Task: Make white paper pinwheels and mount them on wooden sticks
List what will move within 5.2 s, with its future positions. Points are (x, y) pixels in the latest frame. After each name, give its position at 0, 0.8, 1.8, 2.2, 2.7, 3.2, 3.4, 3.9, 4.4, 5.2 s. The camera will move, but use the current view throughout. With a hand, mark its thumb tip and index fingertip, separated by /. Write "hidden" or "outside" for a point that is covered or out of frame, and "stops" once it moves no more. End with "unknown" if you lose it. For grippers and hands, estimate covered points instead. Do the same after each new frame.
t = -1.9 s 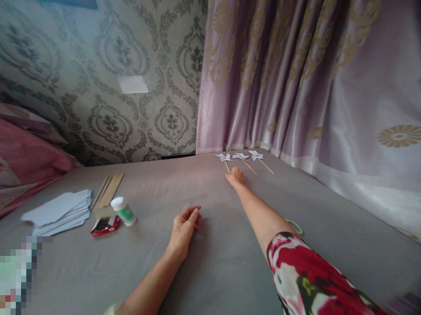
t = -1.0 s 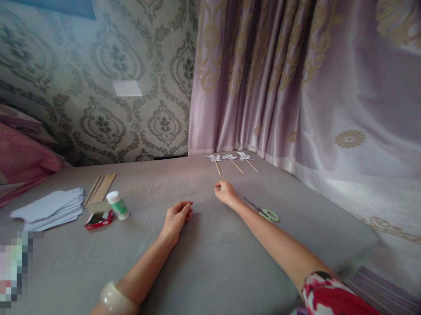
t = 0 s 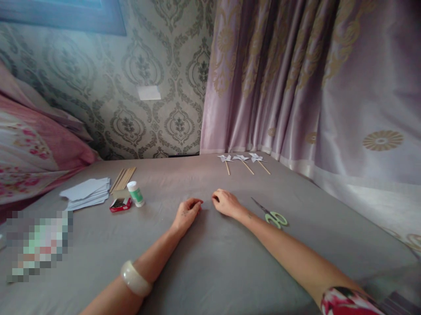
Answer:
white paper square: (83, 189) (83, 189) (83, 189) (83, 189) (83, 189) (83, 189) (83, 189) (83, 189) (96, 189) (93, 190)
left hand: (202, 204)/(205, 204) (203, 203)/(206, 205) (202, 204)/(206, 205) (202, 206)/(207, 205) (203, 214)/(209, 214) (137, 226)/(143, 229) (96, 188)/(101, 193) (80, 200)/(85, 198) (90, 200)/(90, 195) (85, 197)/(88, 196)
right hand: (214, 198)/(212, 200) (229, 174)/(231, 174) (230, 174)/(232, 173) (228, 180)/(231, 179) (209, 202)/(210, 202) stops

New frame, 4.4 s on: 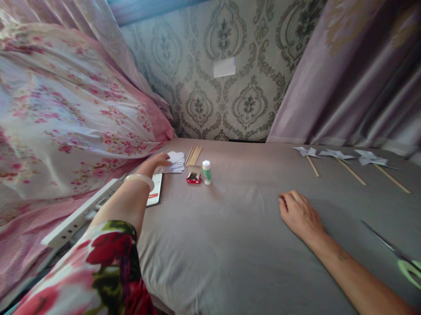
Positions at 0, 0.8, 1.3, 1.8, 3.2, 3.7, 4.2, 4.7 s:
white paper square: (175, 157) (173, 157) (172, 158) (160, 116) (282, 177) (275, 182) (267, 176) (261, 173)
green-handled scissors: (401, 257) (401, 257) (401, 257) (401, 257) (401, 257) (401, 257) (401, 257) (412, 265)
left hand: (171, 165)/(171, 161) (169, 162)/(169, 162) (166, 157)/(165, 157) (154, 125)/(156, 120) (275, 186)/(266, 183) (277, 192)/(268, 194) (272, 190)/(264, 192) (272, 190)/(264, 189)
right hand: (281, 200)/(279, 199) (281, 200)/(279, 199) (281, 200)/(278, 199) (281, 199)/(279, 198) (292, 187)/(293, 193) (317, 196)/(316, 199) outside (415, 277)/outside

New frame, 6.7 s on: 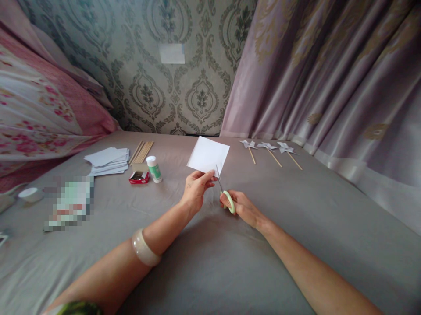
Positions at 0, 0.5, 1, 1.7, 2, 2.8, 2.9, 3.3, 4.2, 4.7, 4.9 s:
white paper square: (209, 156) (208, 156) (209, 156) (208, 156) (208, 155) (210, 158) (211, 158) (211, 157) (209, 161) (212, 160) (222, 168)
green-handled scissors: (224, 192) (223, 192) (224, 191) (223, 190) (223, 191) (224, 190) (224, 190) (224, 190) (223, 191) (252, 172) (264, 168)
left hand: (216, 172)/(212, 176) (216, 172)/(212, 175) (217, 172)/(213, 176) (216, 172)/(213, 175) (216, 171)/(213, 175) (219, 174)/(214, 177) (219, 174)/(215, 177) (219, 174)/(215, 177) (217, 173)/(214, 175) (213, 175)/(211, 174) (220, 181)/(219, 180)
right hand: (218, 195)/(224, 206) (218, 195)/(225, 206) (218, 195)/(224, 205) (216, 197)/(226, 205) (215, 199)/(225, 205) (215, 198)/(225, 204) (215, 198)/(225, 204) (215, 199)/(226, 204) (215, 199)/(226, 206) (236, 178)/(243, 183) (247, 171)/(250, 175)

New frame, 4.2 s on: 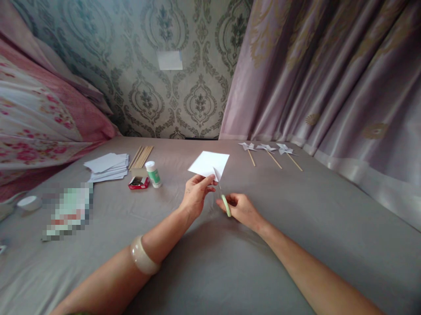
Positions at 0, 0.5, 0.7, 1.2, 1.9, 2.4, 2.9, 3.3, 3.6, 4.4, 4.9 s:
white paper square: (209, 164) (211, 163) (222, 172) (230, 180) (230, 174) (210, 160) (210, 155) stops
green-handled scissors: (222, 195) (250, 175) (261, 171) (257, 174) (257, 176) (243, 180) (230, 196) stops
left hand: (217, 177)/(213, 179) (212, 179)/(211, 178) (219, 185)/(219, 183) (219, 184)/(216, 190) (230, 189)/(225, 190) (217, 177)/(210, 181) (217, 171)/(211, 175) (219, 173)/(215, 178) stops
right hand: (215, 204)/(226, 210) (235, 181)/(243, 186) (247, 174)/(250, 178) (242, 181)/(249, 183) (242, 178)/(250, 180) (231, 182)/(236, 191) (220, 199)/(228, 214) (220, 199)/(225, 216) (220, 199)/(226, 215) stops

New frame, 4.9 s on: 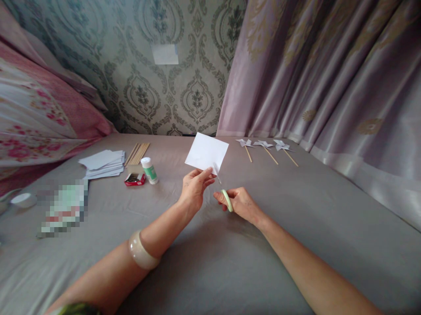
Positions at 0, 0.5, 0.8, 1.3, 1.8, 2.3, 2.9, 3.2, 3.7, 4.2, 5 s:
white paper square: (207, 153) (207, 152) (209, 156) (211, 157) (211, 156) (210, 155) (210, 154) (210, 155) (206, 152) (219, 172) (226, 170)
green-handled scissors: (223, 190) (223, 190) (224, 190) (225, 189) (225, 189) (224, 190) (224, 189) (225, 189) (223, 193) (249, 171) (248, 173)
left hand: (214, 168)/(209, 174) (214, 168)/(209, 175) (215, 169)/(210, 176) (218, 171)/(213, 177) (217, 171)/(213, 177) (218, 171)/(212, 177) (217, 171)/(212, 176) (217, 170)/(212, 176) (211, 168)/(206, 173) (211, 182)/(211, 179) (223, 183)/(219, 186)
right hand: (213, 196)/(222, 207) (213, 195)/(223, 207) (213, 195)/(223, 206) (215, 194)/(224, 205) (215, 193)/(224, 205) (215, 194)/(223, 206) (215, 194)/(223, 205) (215, 194)/(223, 206) (214, 199)/(224, 207) (237, 172)/(239, 181) (235, 176)/(240, 183)

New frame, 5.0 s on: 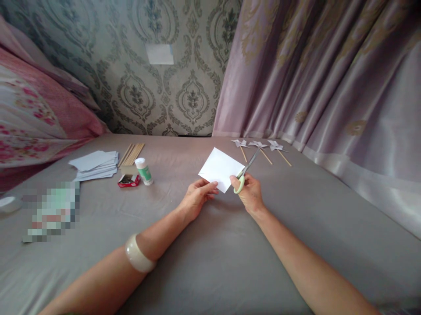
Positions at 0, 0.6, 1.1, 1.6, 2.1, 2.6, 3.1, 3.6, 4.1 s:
white paper square: (222, 170) (202, 151) (211, 146) (213, 145) (214, 145) (213, 145) (213, 143) (214, 142) (217, 144)
green-handled scissors: (243, 173) (221, 190) (224, 187) (226, 184) stops
left hand: (219, 183)/(215, 186) (206, 166)/(201, 170) (215, 161)/(210, 162) (217, 162)/(214, 163) (217, 160)/(214, 163) (217, 160)/(213, 163) (217, 159)/(214, 163) (219, 159)/(214, 164) (221, 161)/(217, 166)
right hand: (231, 176)/(236, 183) (215, 188)/(216, 204) (218, 186)/(217, 203) (219, 185)/(219, 199) (217, 186)/(219, 198) (216, 186)/(221, 199) (214, 187)/(223, 199) stops

